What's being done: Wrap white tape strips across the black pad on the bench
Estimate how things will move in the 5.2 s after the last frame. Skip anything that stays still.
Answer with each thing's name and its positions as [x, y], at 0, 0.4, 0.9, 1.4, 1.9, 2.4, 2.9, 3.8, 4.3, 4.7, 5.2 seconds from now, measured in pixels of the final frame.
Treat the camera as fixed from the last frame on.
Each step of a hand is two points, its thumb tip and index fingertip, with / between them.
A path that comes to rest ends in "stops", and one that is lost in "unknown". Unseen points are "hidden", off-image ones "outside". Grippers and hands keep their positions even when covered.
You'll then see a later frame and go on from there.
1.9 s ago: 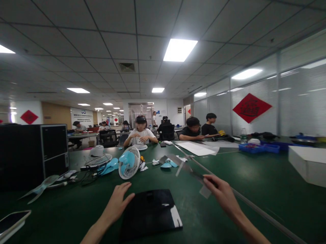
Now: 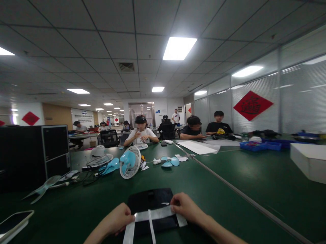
black rectangular pad: [151, 213] [151, 213] [151, 213] [151, 213] [151, 213] [151, 213] [151, 213] [151, 213] [150, 214] [164, 200] [221, 191]
E-shaped piece of white tape strips: [150, 215] [150, 214] [150, 215] [150, 215] [150, 215] [149, 214] [150, 215] [150, 215] [149, 214] [158, 196] [214, 182]
left hand: [138, 217]/[129, 225] [135, 218]/[128, 224] [139, 221]/[150, 221] [138, 220]/[150, 224] [139, 219]/[148, 224] [143, 218]/[149, 222] [136, 217]/[140, 220] [129, 218]/[131, 202] [109, 203]/[110, 199] stops
right hand: [174, 208]/[171, 208] [174, 210]/[172, 208] [173, 210]/[167, 209] [159, 229]/[149, 226] [155, 240]/[149, 233] [154, 231]/[150, 230] [173, 211]/[168, 218] [172, 208]/[167, 208] [152, 198]/[149, 195] [166, 183]/[165, 182] [221, 178]/[220, 175]

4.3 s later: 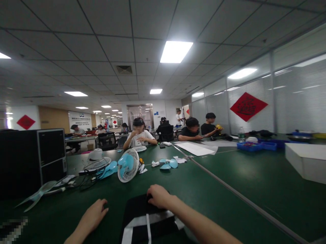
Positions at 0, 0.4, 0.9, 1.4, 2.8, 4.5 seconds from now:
black rectangular pad: [149, 218] [162, 204] [219, 192] [224, 196] [228, 196] [228, 196]
E-shaped piece of white tape strips: [148, 219] [157, 199] [212, 184] [214, 188] stops
right hand: [151, 202]/[148, 198] [164, 186]/[163, 185] [219, 179]/[218, 176] [228, 182]/[231, 186] [232, 205]/[234, 199] [232, 202]/[236, 203]

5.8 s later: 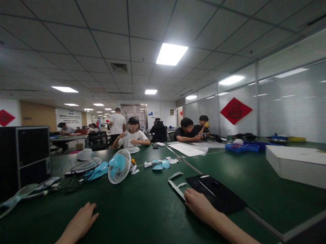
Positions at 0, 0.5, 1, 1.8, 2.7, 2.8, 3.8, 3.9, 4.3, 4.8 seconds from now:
black rectangular pad: [214, 193] [215, 193] [208, 179] [134, 218] stops
E-shaped piece of white tape strips: [178, 190] [177, 190] [177, 190] [177, 190] [177, 190] [177, 189] [148, 171] [139, 184] [136, 207] [135, 220]
left hand: [96, 214]/[96, 208] [96, 214]/[95, 207] [97, 213]/[96, 208] [114, 208]/[112, 199] [119, 214]/[117, 201] [119, 214]/[117, 202] [106, 185]/[108, 179] [105, 185]/[112, 183] [124, 205]/[120, 213] [123, 220]/[114, 228]
right hand: [188, 203]/[186, 202] [216, 182]/[218, 184] [215, 168]/[216, 170] [138, 202]/[137, 199] [189, 205]/[188, 199] [191, 206]/[191, 204] [171, 177]/[171, 181] [164, 183]/[164, 187] [163, 202]/[162, 205] [163, 212]/[160, 213]

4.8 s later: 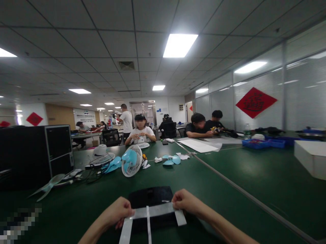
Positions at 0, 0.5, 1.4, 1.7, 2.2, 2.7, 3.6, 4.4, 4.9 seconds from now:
left hand: [137, 210]/[130, 216] [136, 212]/[130, 217] [133, 214]/[130, 216] [139, 215]/[149, 214] [140, 215]/[151, 217] [141, 215]/[150, 219] [141, 214]/[147, 220] [131, 217]/[135, 215] [132, 216]/[128, 207]
right hand: [176, 206]/[173, 207] [174, 208]/[172, 207] [174, 207]/[170, 207] [175, 208]/[171, 206] [156, 220]/[149, 222] unknown

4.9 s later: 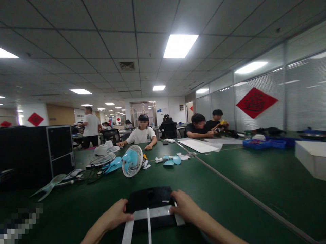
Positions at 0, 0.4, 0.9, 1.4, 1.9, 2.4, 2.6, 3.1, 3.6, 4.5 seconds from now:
black rectangular pad: [151, 211] [150, 211] [150, 211] [150, 212] [163, 196] [225, 189] [229, 192] [233, 194] stops
E-shaped piece of white tape strips: [149, 213] [148, 213] [148, 212] [149, 213] [158, 190] [217, 181] [221, 185] [220, 187] stops
left hand: [133, 216]/[128, 207] [130, 218]/[127, 209] [130, 217]/[129, 204] [118, 199]/[119, 199] [114, 202]/[115, 201] [109, 203]/[109, 202] [107, 203]/[108, 201] stops
right hand: [172, 211]/[171, 200] [177, 211]/[171, 198] [175, 196]/[170, 192] [152, 196]/[149, 192] [166, 181]/[165, 180] [230, 177]/[229, 180] [235, 181]/[235, 184] [235, 183]/[236, 187] [235, 179]/[236, 183] unknown

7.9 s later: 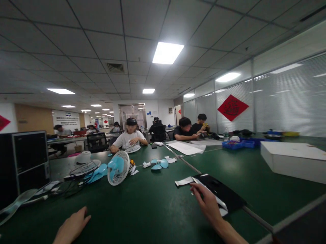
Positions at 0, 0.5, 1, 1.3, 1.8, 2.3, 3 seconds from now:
right hand: [193, 188]/[190, 184] [194, 188]/[189, 184] [193, 186]/[190, 185] [204, 177]/[203, 174] [211, 177]/[212, 180] [213, 181]/[213, 180] [213, 180]/[215, 182]

